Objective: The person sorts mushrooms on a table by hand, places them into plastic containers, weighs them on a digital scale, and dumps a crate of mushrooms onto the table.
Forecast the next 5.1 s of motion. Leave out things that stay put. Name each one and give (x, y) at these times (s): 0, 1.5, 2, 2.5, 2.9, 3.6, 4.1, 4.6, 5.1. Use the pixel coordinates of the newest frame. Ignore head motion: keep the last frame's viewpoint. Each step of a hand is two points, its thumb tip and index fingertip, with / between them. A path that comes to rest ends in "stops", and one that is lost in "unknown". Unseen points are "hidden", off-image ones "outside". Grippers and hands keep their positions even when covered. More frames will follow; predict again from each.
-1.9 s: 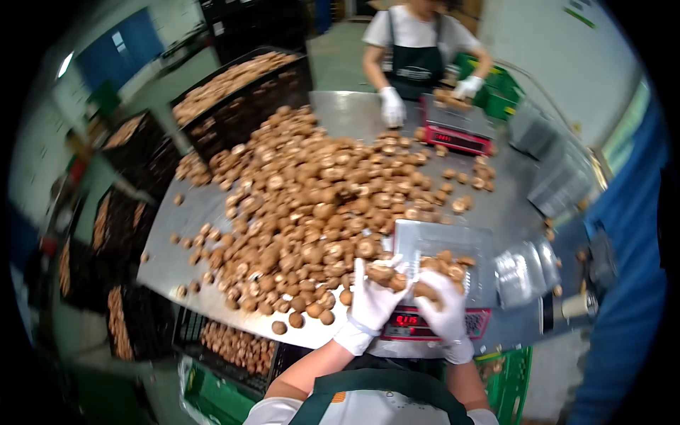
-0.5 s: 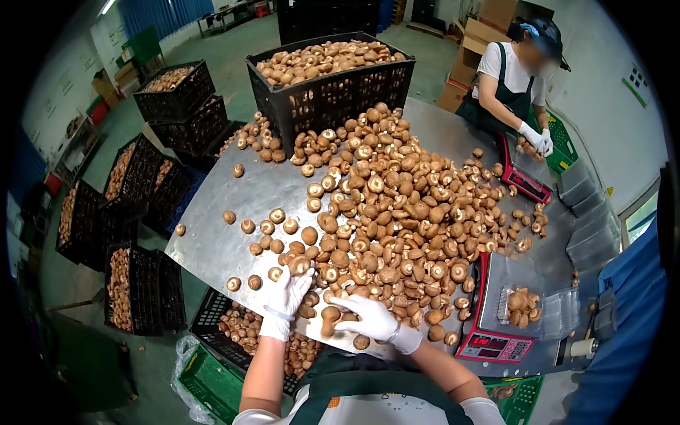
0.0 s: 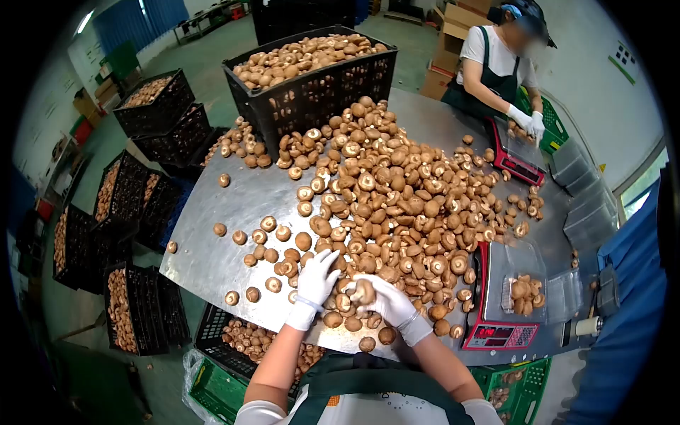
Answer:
clear plastic clamshell container: (524, 293) (524, 293) (521, 293) (521, 292) (532, 293) (557, 319) outside outside outside
brown mushroom: hidden (499, 301) (515, 291) (514, 276) hidden hidden hidden hidden hidden
left hand: (337, 272)/(336, 253) (497, 310)/(495, 285) (518, 292)/(510, 276) (512, 285)/(510, 273) (505, 307)/(498, 296) (540, 339)/(543, 329) (546, 352)/(543, 350) (553, 366)/(556, 360) (529, 341)/(529, 335)
right hand: (375, 281)/(355, 276) (563, 307)/(571, 293) (564, 272)/(562, 262) (561, 276)/(560, 266) (570, 274)/(565, 263) (571, 347)/(570, 346) outside (471, 401)/(470, 399) (573, 348)/(575, 345)

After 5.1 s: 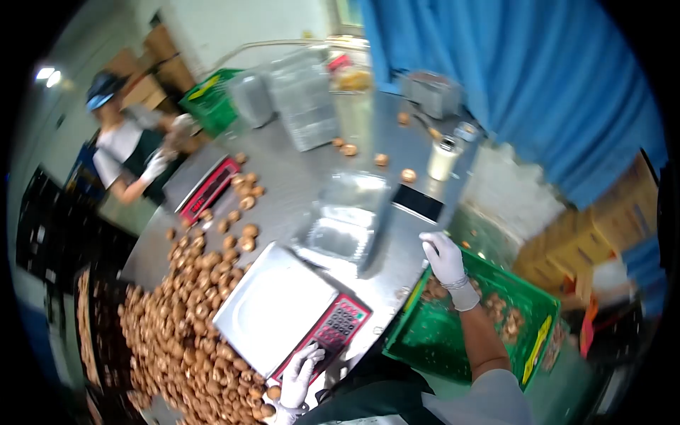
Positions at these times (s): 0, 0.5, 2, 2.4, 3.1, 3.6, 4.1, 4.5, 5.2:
clear plastic clamshell container: hidden (338, 238) (273, 326) stops
handful of brown mushrooms: hidden hidden (221, 396) (226, 390) (232, 418) outside (281, 304) (299, 315) (299, 315)
brown mushroom: hidden hidden hidden hidden (203, 408) outside hidden hidden hidden
left hand: (312, 361)/(314, 347) (276, 399)/(277, 388) outside outside/(194, 420) (209, 410)/(197, 405) outside outside outside/(211, 422) (193, 424)/(183, 419)
right hand: (423, 246)/(424, 237) (367, 242)/(375, 238) (218, 411)/(200, 403) (205, 396)/(205, 394) outside outside (243, 327)/(248, 322) (208, 382)/(202, 374) (184, 374)/(170, 354)

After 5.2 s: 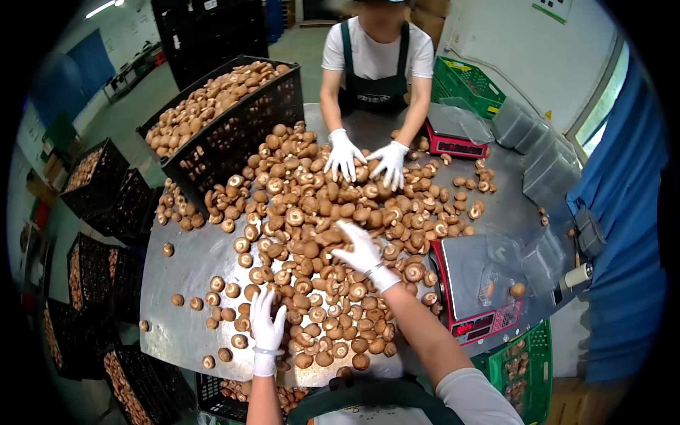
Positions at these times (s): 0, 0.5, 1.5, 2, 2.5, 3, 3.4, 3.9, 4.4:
left hand: (282, 309)/(271, 293) (272, 294)/(266, 285) (263, 293)/(255, 282) (265, 289)/(258, 283) (268, 290)/(262, 283) (268, 290)/(264, 284) (268, 290)/(264, 284) (268, 288)/(264, 282) (287, 283)/(277, 271)
right hand: (332, 251)/(338, 221) (313, 333)/(306, 303) (326, 284)/(325, 262) (354, 240)/(358, 227) (336, 330)/(330, 304) (322, 345)/(315, 311) (414, 194)/(434, 185) (388, 212)/(395, 207) (338, 250)/(340, 233)

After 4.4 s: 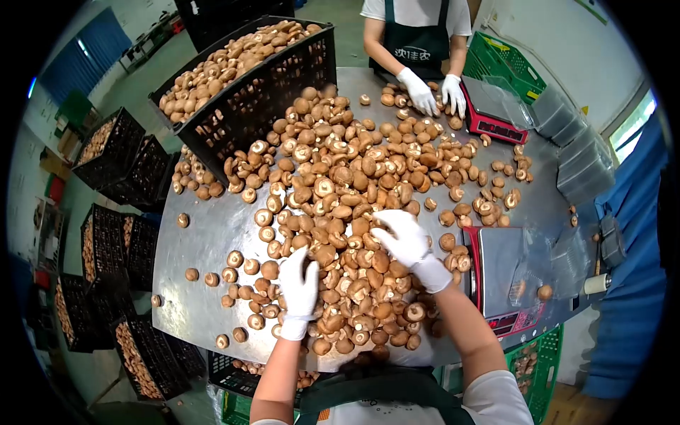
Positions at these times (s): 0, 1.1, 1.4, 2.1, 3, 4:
brown mushroom: hidden (286, 289) (274, 303) hidden hidden hidden
handful of brown mushrooms: hidden (339, 225) (353, 224) (379, 296) (351, 349) (375, 352)
left hand: (313, 265)/(303, 251) (269, 291)/(280, 275) (257, 302)/(267, 289) (253, 366)/(252, 358) (328, 356)/(335, 349) (309, 364)/(309, 345)
right hand: (374, 232)/(376, 214) (333, 236)/(326, 215) (352, 217)/(348, 213) (381, 281)/(364, 276) (340, 353)/(336, 339) (369, 363)/(359, 340)

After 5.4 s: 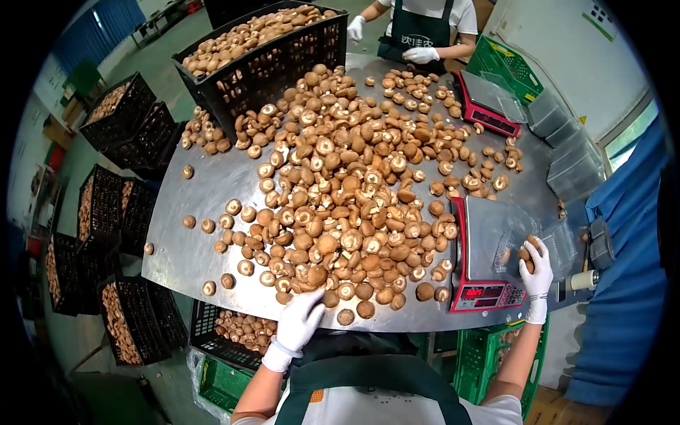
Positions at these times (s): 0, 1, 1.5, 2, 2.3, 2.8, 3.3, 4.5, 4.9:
handful of brown mushrooms: hidden (336, 256) (330, 294) (363, 282) (371, 261) (522, 244) (529, 255) hidden hidden
brown mushroom: hidden hidden hidden (304, 216) (346, 247) hidden hidden hidden hidden
left hand: (323, 307)/(321, 292) (262, 277)/(279, 269) (281, 327)/(283, 315) (319, 233)/(311, 218) (335, 250)/(338, 238) (342, 272)/(347, 260) (403, 270)/(405, 260) (424, 234)/(424, 215) (456, 233)/(454, 221)
right hand: (525, 261)/(530, 245) (334, 236)/(323, 241) (331, 284)/(317, 284) (367, 261)/(350, 261) (385, 243)/(366, 235) (505, 248)/(528, 228) (569, 263)/(563, 251) (543, 263)/(546, 249) (537, 270)/(540, 254)

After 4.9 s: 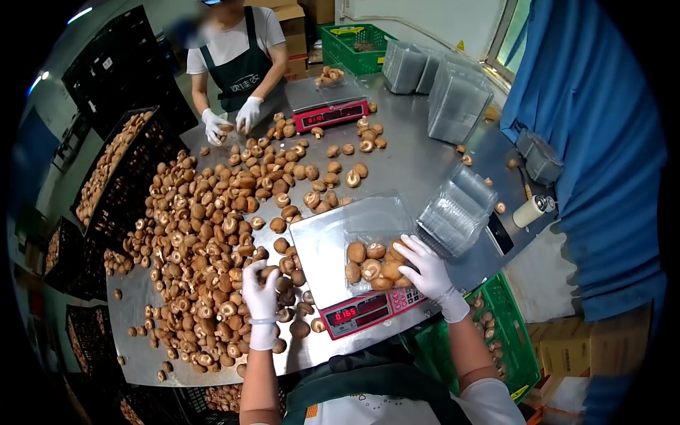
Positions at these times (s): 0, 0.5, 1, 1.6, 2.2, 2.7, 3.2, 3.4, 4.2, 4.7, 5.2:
clear plastic clamshell container: (377, 262) (382, 265) (380, 265) (452, 283) (468, 335) hidden hidden hidden hidden hidden hidden
clear plastic clamshell container: hidden hidden hidden hidden hidden (446, 219) (365, 263) (320, 282) stops
handful of brown mushrooms: hidden hidden hidden hidden hidden hidden hidden hidden (223, 311) (215, 324) (220, 331)
left hand: (277, 274)/(266, 265) (314, 282)/(312, 268) (335, 291)/(337, 277) (407, 321)/(416, 299) (394, 311)/(400, 298) (320, 348)/(318, 331) (239, 350)/(231, 337) (205, 341)/(194, 323) (178, 336)/(190, 326) (181, 341)/(188, 332) (184, 345)/(196, 332)
right hand: (404, 265)/(398, 246) (436, 241)/(435, 227) (419, 267)/(430, 245) (491, 302)/(487, 301) (499, 289)/(502, 280) (459, 231)/(468, 235) (395, 289)/(397, 283) (353, 308)/(347, 287) (220, 315)/(220, 303) (215, 324)/(208, 308) (223, 313)/(208, 311)

